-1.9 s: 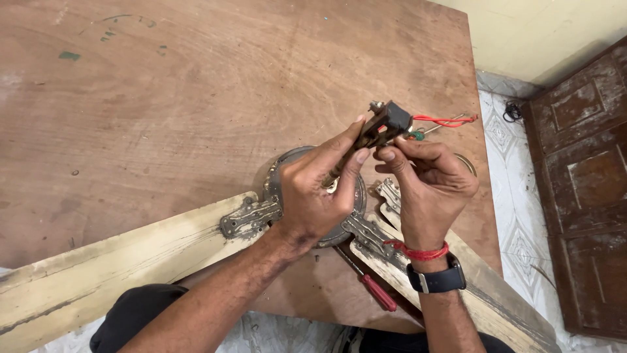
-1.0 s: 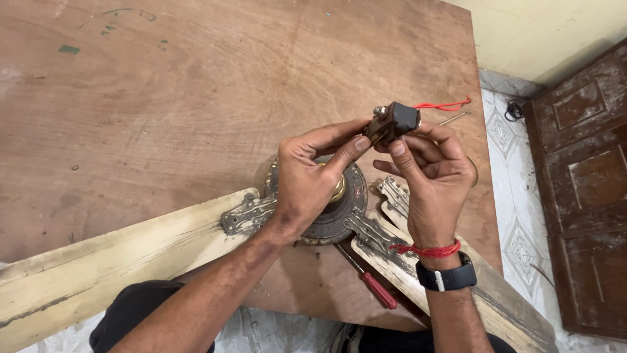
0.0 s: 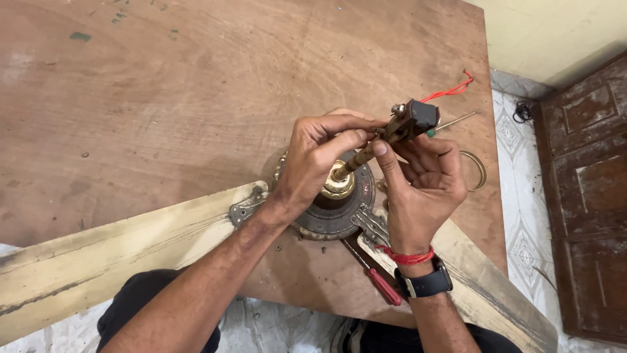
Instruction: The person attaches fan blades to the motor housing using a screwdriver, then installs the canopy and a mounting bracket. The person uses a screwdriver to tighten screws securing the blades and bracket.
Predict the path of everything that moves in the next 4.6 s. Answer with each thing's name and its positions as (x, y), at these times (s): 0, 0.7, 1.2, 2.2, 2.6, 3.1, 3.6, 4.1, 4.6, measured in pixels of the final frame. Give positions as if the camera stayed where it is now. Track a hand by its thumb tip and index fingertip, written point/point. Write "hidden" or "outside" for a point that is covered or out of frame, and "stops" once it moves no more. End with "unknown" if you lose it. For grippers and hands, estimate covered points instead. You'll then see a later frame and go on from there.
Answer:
black mounting bracket with red wires: (413, 120) (410, 113) (404, 125) stops
small metal nut: (278, 247) hidden hidden hidden (361, 124) (370, 125) stops
left hand: (358, 133)/(383, 123) (320, 210)/(317, 199) (296, 234)/(304, 211) (308, 240)/(303, 217) (352, 132)/(355, 116) (365, 137)/(366, 117) (364, 136)/(368, 119) (366, 136)/(370, 117) (348, 129)/(359, 96)

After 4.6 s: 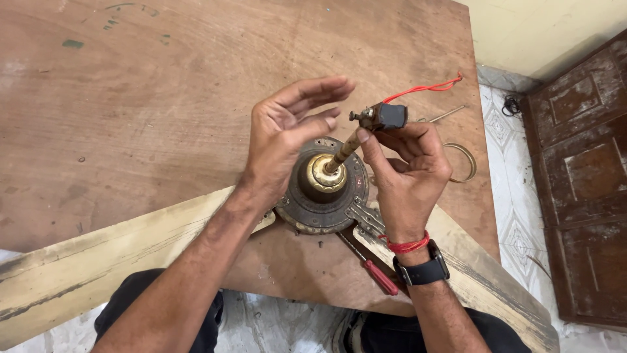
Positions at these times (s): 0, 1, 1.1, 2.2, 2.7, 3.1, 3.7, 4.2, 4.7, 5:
dark metal bolt: (358, 117) (358, 117) (358, 116) hidden hidden (372, 127) stops
left hand: (329, 120)/(337, 87) (314, 89)/(349, 105) (343, 123)/(349, 98) (354, 137)/(360, 112) (356, 135)/(357, 112) (358, 132)/(353, 109) (352, 136)/(346, 107) (348, 129)/(348, 102) (345, 130)/(346, 100) (342, 128)/(346, 99)
right hand: (365, 136)/(387, 131) (364, 137)/(388, 131) (364, 135)/(386, 130) (384, 137)/(386, 125) stops

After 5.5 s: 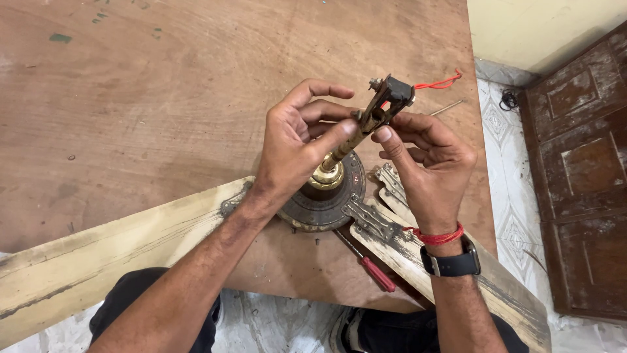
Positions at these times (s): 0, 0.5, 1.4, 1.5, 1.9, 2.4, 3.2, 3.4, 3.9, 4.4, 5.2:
black mounting bracket with red wires: (391, 99) (392, 100) (389, 103) (388, 102) (387, 100) (389, 104) (386, 102) (388, 101) (386, 101) (388, 101) (368, 109)
dark metal bolt: (377, 119) (378, 119) hidden hidden hidden hidden hidden hidden hidden hidden (342, 120)
left hand: (348, 125)/(347, 92) (349, 125)/(348, 94) (357, 127)/(359, 111) (356, 126)/(358, 109) (357, 128)/(358, 108) (358, 132)/(362, 110) (355, 125)/(358, 108) (357, 125)/(359, 109) (352, 123)/(355, 116) (355, 125)/(359, 115) (331, 122)/(329, 102)
right hand: (383, 133)/(392, 117) (384, 132)/(393, 117) (391, 126)/(387, 128) (383, 132)/(388, 125) (383, 130)/(382, 132) (389, 127)/(377, 131) (383, 128)/(384, 132) (385, 128)/(385, 130) (383, 128)/(381, 136) (389, 125)/(377, 135) (417, 241)/(408, 258)

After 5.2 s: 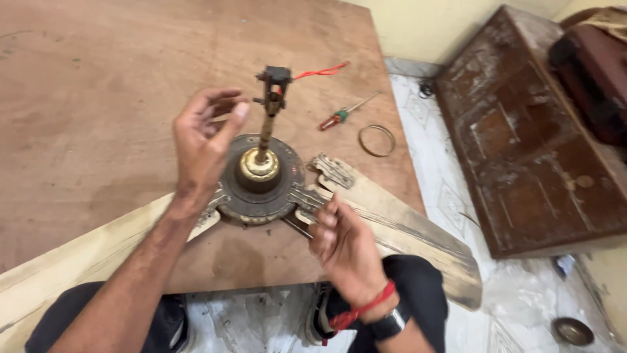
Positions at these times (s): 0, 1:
left hand: (244, 107)/(240, 92) (262, 256)/(266, 242)
right hand: (340, 198)/(334, 212) (362, 272)/(365, 290)

